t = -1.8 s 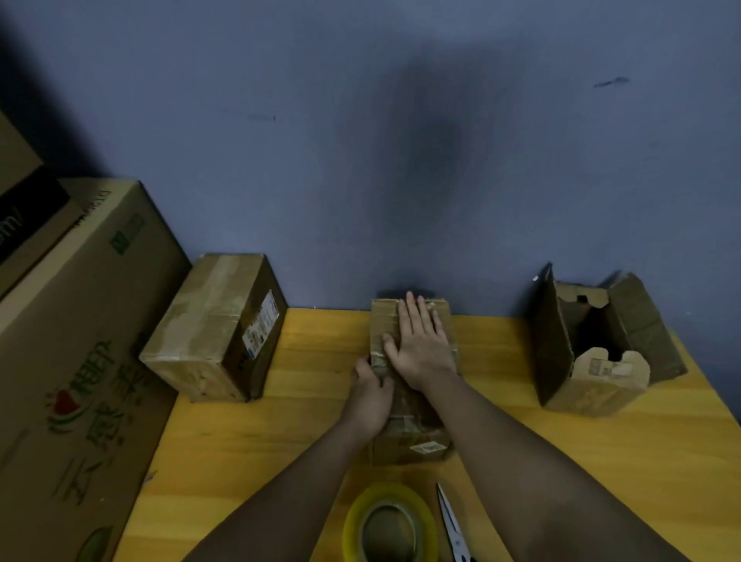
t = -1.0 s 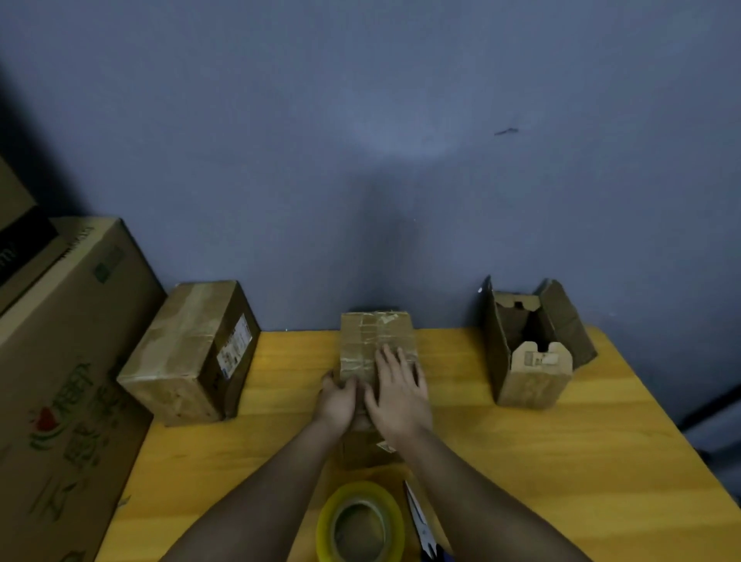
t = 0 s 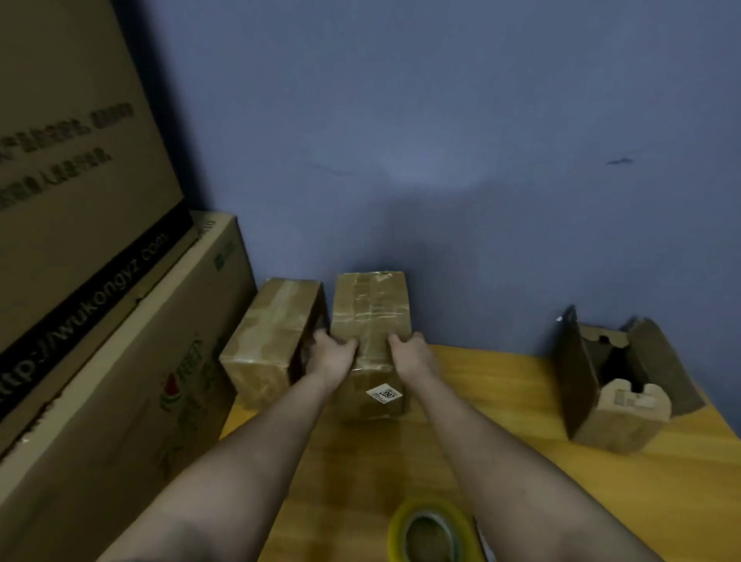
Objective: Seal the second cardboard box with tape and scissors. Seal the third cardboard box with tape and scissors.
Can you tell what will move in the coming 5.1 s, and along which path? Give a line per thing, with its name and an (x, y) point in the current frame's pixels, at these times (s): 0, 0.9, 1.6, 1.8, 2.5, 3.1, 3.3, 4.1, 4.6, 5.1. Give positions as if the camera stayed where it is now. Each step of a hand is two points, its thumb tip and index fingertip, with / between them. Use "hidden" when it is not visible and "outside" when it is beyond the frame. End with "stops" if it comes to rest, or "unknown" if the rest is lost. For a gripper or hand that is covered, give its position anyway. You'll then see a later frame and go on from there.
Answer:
taped cardboard box with small white label: (370, 342) (342, 347) stops
small open cardboard box: (622, 382) (622, 382) (622, 382) (622, 382) (622, 382) (614, 384) (612, 383) (636, 426) (641, 432) (639, 434)
left hand: (361, 334)/(332, 330) (324, 344)/(307, 314) (327, 342)/(317, 321) (345, 335)/(344, 330) (546, 385)/(527, 366) (625, 379)/(595, 362) (601, 376)/(594, 370) (621, 427)/(619, 423) (667, 468)/(643, 431) (654, 465)/(634, 444)
right hand: (392, 329)/(405, 339) (350, 341)/(370, 341) (367, 335)/(386, 336) (402, 353)/(398, 358) (599, 389)/(593, 389) (642, 397)/(638, 385) (655, 407)/(662, 403) (700, 480)/(694, 472) (697, 477)/(681, 433) (698, 476)/(688, 454)

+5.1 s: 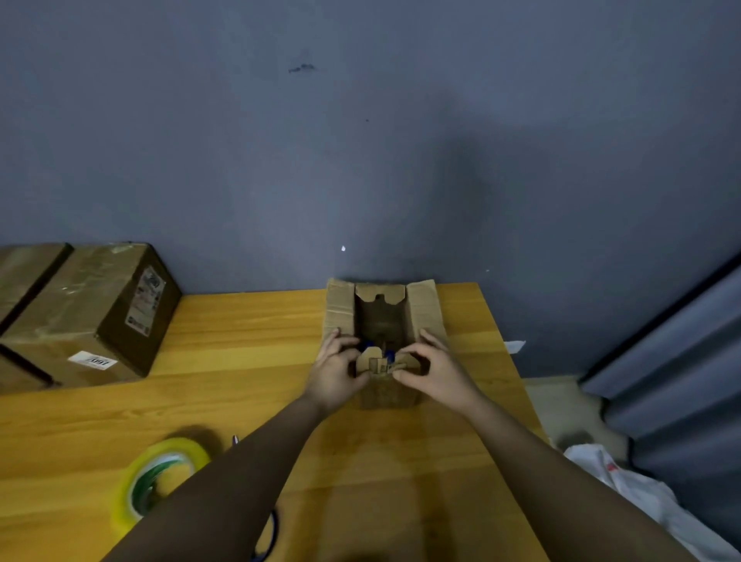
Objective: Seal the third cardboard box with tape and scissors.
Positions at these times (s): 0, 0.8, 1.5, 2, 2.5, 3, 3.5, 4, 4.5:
yellow packing tape roll: (160, 484) (160, 484) (160, 484) (160, 484) (160, 484) (164, 483) (196, 439) (271, 335) (313, 315)
left hand: (370, 368)/(365, 353) (366, 362)/(363, 350) (335, 338)/(346, 314) (242, 384)/(240, 367) (180, 472)/(175, 450) (189, 517)/(176, 483) (199, 420)/(190, 428) (251, 308)/(275, 306) (294, 280)/(319, 284)
right hand: (393, 371)/(393, 353) (396, 357)/(397, 339) (408, 334)/(396, 323) (301, 358)/(291, 353) (211, 449)/(207, 432) (214, 468)/(217, 450) (240, 421)/(242, 415) (280, 319)/(276, 303) (292, 366)/(314, 276)

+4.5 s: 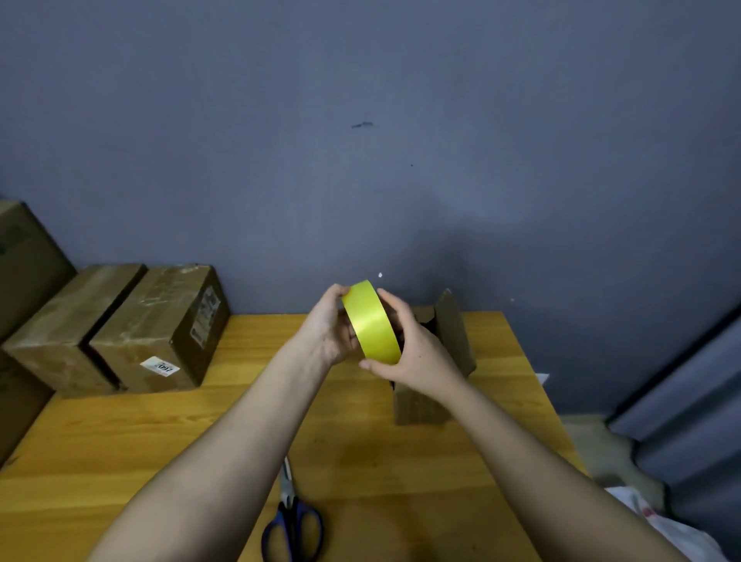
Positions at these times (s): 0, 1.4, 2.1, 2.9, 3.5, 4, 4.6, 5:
yellow packing tape roll: (370, 323) (382, 313) (376, 319) (375, 316) (380, 318) (387, 325) (384, 314) (382, 318)
left hand: (356, 292)/(374, 297) (381, 313)/(390, 302) (384, 326)/(393, 302) (392, 325)/(394, 305) (397, 312)/(397, 304) (398, 309)/(403, 309) (396, 308)/(399, 298) (395, 310)/(399, 302)
right hand: (358, 363)/(378, 287) (392, 304)/(389, 293) (388, 309)/(393, 308) (392, 313)/(402, 314) (400, 305)/(404, 302) (403, 302)/(408, 290) (404, 306)/(409, 289) (407, 306)/(408, 304)

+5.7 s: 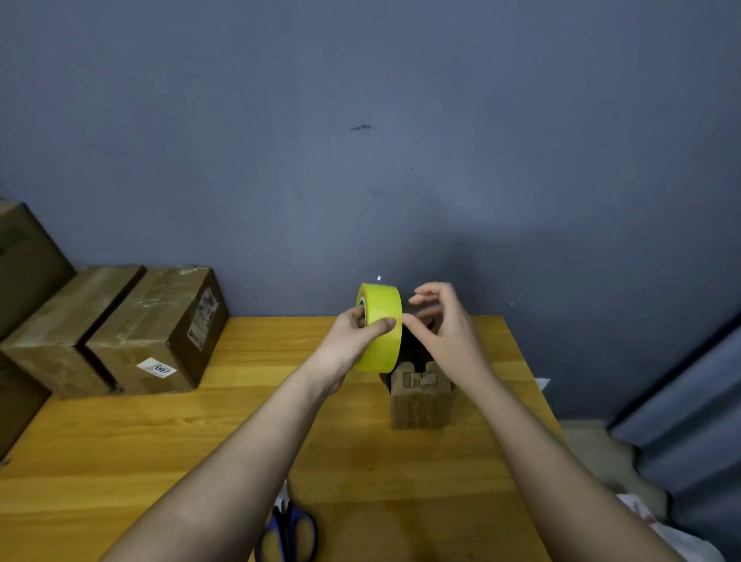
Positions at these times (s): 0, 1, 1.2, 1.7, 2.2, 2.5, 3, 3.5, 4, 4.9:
yellow packing tape roll: (377, 328) (377, 324) (383, 326) (389, 339) (386, 339) (383, 343) (365, 335) (331, 363) (330, 385) (335, 432)
piece of clear tape: hidden hidden hidden hidden (392, 290) (392, 288) (376, 287) (345, 299) (338, 323) (338, 387)
left hand: (394, 318)/(393, 311) (404, 315)/(393, 309) (409, 319)/(400, 311) (414, 319)/(401, 317) (417, 319)/(400, 316) (409, 313)/(407, 329) (385, 316)/(368, 318) (359, 320)/(361, 342) (344, 346)/(349, 364) (335, 384)/(331, 379)
right hand: (404, 314)/(413, 297) (398, 304)/(400, 308) (405, 298)/(404, 302) (409, 293)/(414, 296) (405, 290)/(424, 280) (411, 282)/(423, 278) (390, 285)/(409, 272) (360, 285)/(381, 275) (346, 310)/(358, 297) (342, 381)/(350, 368)

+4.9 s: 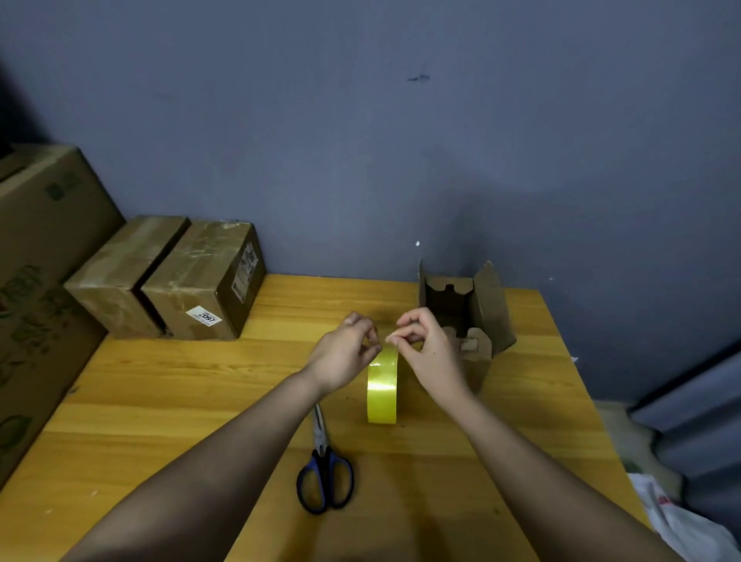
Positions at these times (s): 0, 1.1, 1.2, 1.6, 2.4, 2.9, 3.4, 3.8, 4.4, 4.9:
blue-handled scissors: (323, 457) (323, 457) (322, 453) (327, 467) (441, 394) (427, 382) (429, 379) stops
piece of clear tape: (384, 345) hidden hidden hidden (386, 351) stops
left hand: (380, 343)/(376, 337) (376, 343)/(370, 344) (375, 343)/(371, 345) (377, 342)/(372, 342) (376, 349)/(379, 351) (378, 353)/(381, 354) (380, 355)/(381, 356) (381, 354)/(382, 354) stops
right hand: (389, 339)/(399, 328) (325, 459)/(349, 468) (308, 474)/(340, 477) (343, 477)/(346, 471) (431, 418)/(460, 397) (421, 407)/(443, 379) (426, 404)/(447, 375) (425, 405)/(444, 377) (426, 400)/(444, 375) (432, 390)/(442, 373)

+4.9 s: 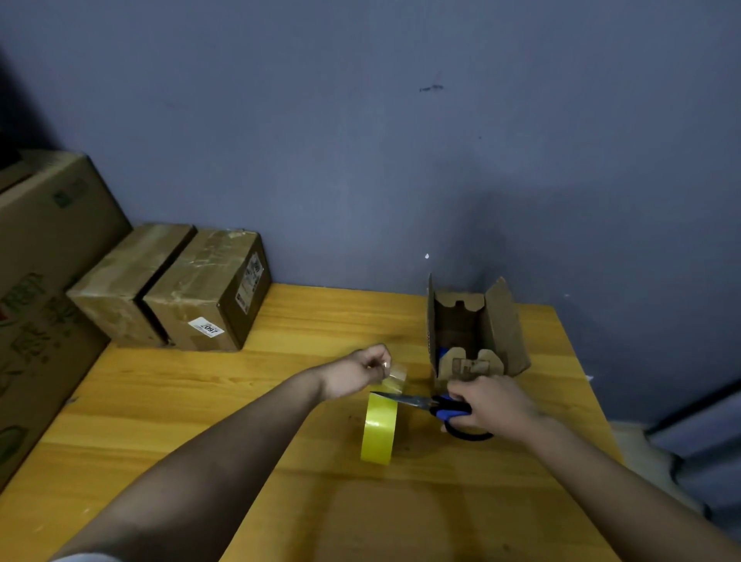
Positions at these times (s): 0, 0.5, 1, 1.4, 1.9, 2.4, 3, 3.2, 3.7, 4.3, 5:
yellow packing tape roll: (380, 426) (380, 426) (380, 426) (380, 426) (380, 426) (380, 426) (366, 410) (372, 402) (357, 427) (359, 435) (359, 435)
blue-handled scissors: (435, 406) (443, 395) (457, 446) (438, 525) (342, 483) (328, 471) stops
piece of clear tape: (394, 379) (383, 364) (382, 364) (385, 366) (386, 369) (380, 364) (329, 349) (329, 364) (346, 370) (442, 366) (488, 343)
left hand: (389, 368)/(389, 372) (381, 362)/(378, 366) (378, 353)/(375, 359) (382, 356)/(378, 362) (385, 356)/(382, 362) (375, 356)/(370, 363) (323, 346)/(321, 348) (325, 362)/(324, 364) (337, 367)/(332, 370) (440, 389)/(440, 362) (459, 350)/(465, 335)
right hand: (440, 416)/(450, 398) (440, 412)/(458, 381) (454, 463)/(474, 454) (437, 552)/(461, 547) (344, 497)/(357, 484) (385, 432)/(401, 428) (349, 433)/(355, 409) (366, 465)/(362, 432) (334, 433)/(344, 420) (443, 368)/(448, 345) (499, 348)/(501, 329)

